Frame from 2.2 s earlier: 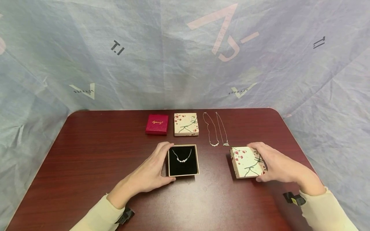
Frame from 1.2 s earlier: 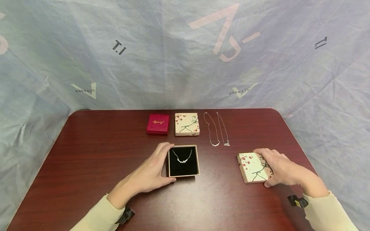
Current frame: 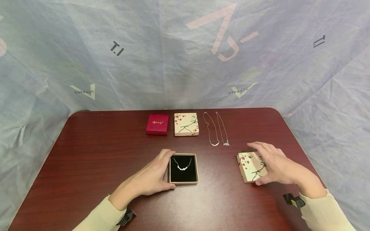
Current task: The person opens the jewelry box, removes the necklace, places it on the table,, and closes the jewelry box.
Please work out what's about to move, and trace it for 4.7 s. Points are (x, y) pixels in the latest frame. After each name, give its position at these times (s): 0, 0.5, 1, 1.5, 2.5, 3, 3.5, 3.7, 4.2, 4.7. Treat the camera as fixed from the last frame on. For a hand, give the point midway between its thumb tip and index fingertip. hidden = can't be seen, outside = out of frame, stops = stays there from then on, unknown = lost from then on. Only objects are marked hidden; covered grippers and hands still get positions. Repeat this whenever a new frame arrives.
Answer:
right hand: (252, 163) (232, 159) (210, 160) (198, 162) stops

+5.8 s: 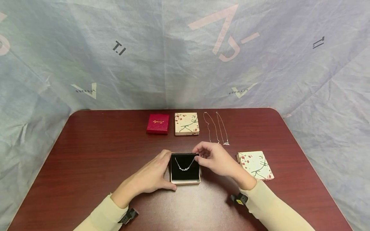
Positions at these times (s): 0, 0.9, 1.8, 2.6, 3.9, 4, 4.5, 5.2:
black velvet insert pad: (186, 167) (187, 159) stops
silver necklace with curved beaded pendant: (184, 168) (186, 160) (186, 158) stops
left hand: (176, 171) (176, 171) (176, 156) (176, 160) stops
right hand: (195, 157) (198, 149) (197, 147) (196, 145) (184, 159) stops

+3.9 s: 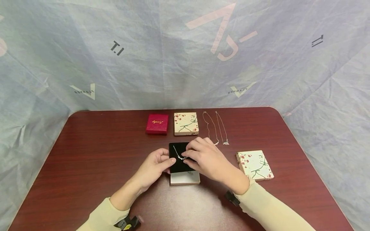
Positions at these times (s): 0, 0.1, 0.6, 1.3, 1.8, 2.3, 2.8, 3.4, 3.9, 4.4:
silver necklace with curved beaded pendant: (182, 158) (182, 158) (182, 157) (182, 157) (182, 154) (181, 147) (179, 141) (178, 139) (181, 138) (184, 137)
right hand: (184, 159) (184, 159) (184, 160) (186, 159) (186, 156) (184, 148) (182, 142) (180, 141) (183, 142) (185, 140)

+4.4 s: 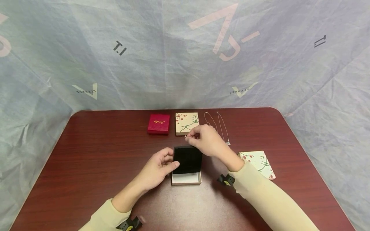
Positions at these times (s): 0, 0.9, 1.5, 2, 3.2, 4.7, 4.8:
silver necklace with curved beaded pendant: (186, 137) (194, 135) (198, 136) (198, 136) (198, 136) (212, 131) (213, 129)
right hand: (187, 140) (195, 136) (198, 136) (197, 137) (200, 135) (219, 119) (221, 117)

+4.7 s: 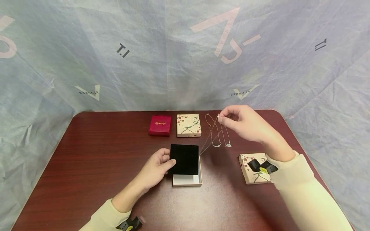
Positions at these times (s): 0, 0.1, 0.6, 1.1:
silver necklace with curved beaded pendant: (213, 132) (215, 131) (232, 120) hidden
right hand: (220, 121) (223, 119) (238, 110) unknown

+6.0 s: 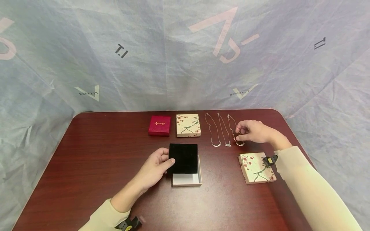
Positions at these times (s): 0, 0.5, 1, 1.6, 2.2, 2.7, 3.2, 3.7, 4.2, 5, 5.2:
black velvet insert pad: (183, 158) (183, 157) (185, 157) (186, 157) (187, 158) (188, 159) (192, 159) (195, 162) (196, 166) (195, 168) (194, 169)
left hand: (174, 159) (174, 157) (175, 157) (176, 157) (179, 157) (177, 156) (175, 156) (177, 165) (176, 170) stops
right hand: (238, 136) (228, 137) (214, 145) (198, 155) (193, 158) (194, 161) (196, 163) (199, 166) (200, 169) (199, 171) (197, 172)

